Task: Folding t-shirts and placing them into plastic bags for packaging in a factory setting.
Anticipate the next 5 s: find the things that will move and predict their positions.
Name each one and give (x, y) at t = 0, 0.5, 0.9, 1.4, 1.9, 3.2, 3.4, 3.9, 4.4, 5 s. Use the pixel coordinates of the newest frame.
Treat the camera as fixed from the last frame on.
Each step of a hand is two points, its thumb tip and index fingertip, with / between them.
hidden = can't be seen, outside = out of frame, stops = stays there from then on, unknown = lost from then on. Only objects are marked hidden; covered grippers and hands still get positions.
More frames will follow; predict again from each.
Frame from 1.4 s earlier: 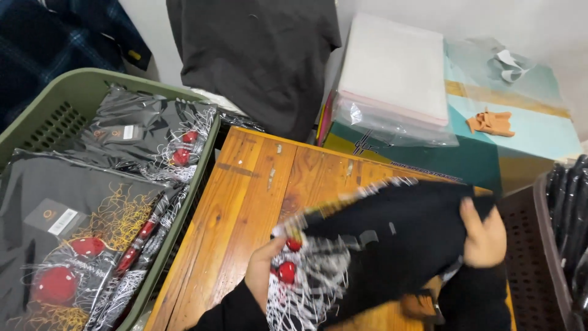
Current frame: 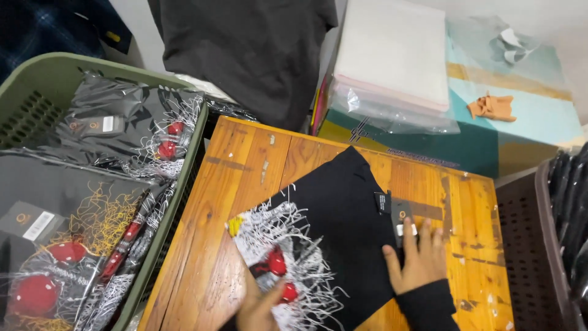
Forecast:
folded black t-shirt with white and red print and hang tag: (320, 245) (325, 244) (362, 259) (362, 259) (361, 259) (372, 263) (374, 263) (383, 270) stops
left hand: (286, 278)/(257, 256) (247, 269)/(217, 220) unknown
right hand: (389, 246)/(409, 218) (394, 239)/(405, 208) (403, 207)/(404, 182) (376, 275)/(367, 261) (389, 241)/(401, 210) (384, 270)/(392, 246) (377, 285)/(393, 262) (372, 325)/(410, 298) stops

